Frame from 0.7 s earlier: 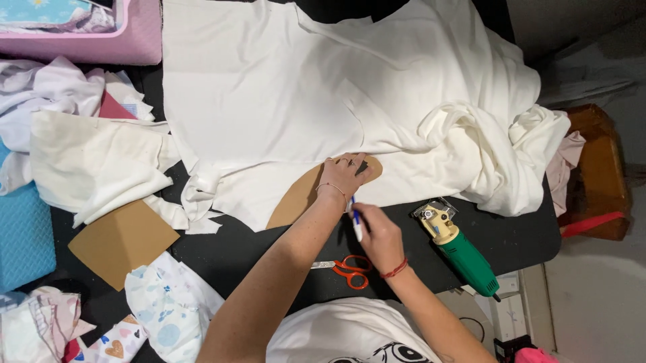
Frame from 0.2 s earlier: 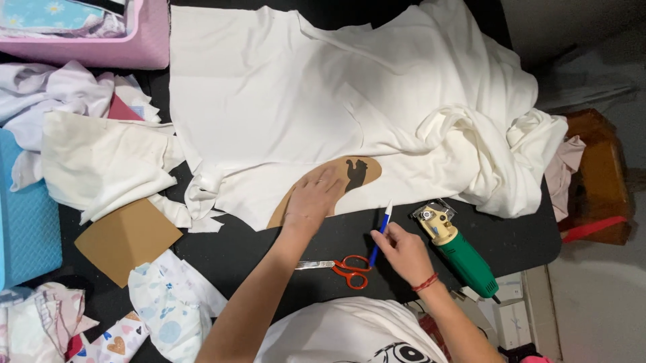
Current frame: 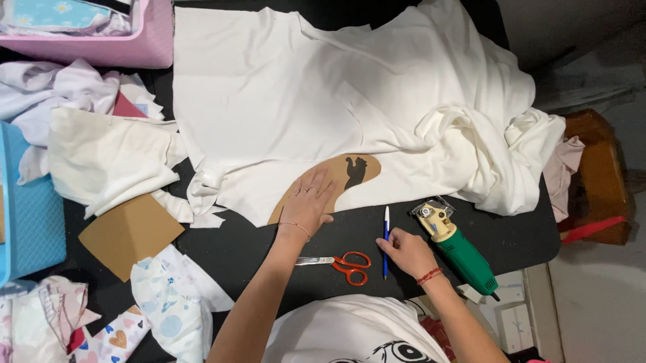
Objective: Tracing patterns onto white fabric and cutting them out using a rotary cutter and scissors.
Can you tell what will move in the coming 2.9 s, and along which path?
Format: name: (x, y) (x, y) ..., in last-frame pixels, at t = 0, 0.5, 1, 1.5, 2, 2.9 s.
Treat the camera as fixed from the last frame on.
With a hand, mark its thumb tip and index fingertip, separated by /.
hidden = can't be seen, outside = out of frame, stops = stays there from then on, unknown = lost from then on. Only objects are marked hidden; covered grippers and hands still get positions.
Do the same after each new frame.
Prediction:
curved brown cardboard pattern with black mark: (321, 186) (321, 186) (301, 173) (189, 197) stops
left hand: (331, 220)/(335, 183) (334, 212)/(333, 186) (279, 195)/(293, 182) (253, 226)/(255, 205) (276, 228)/(276, 208) (276, 226)/(277, 208)

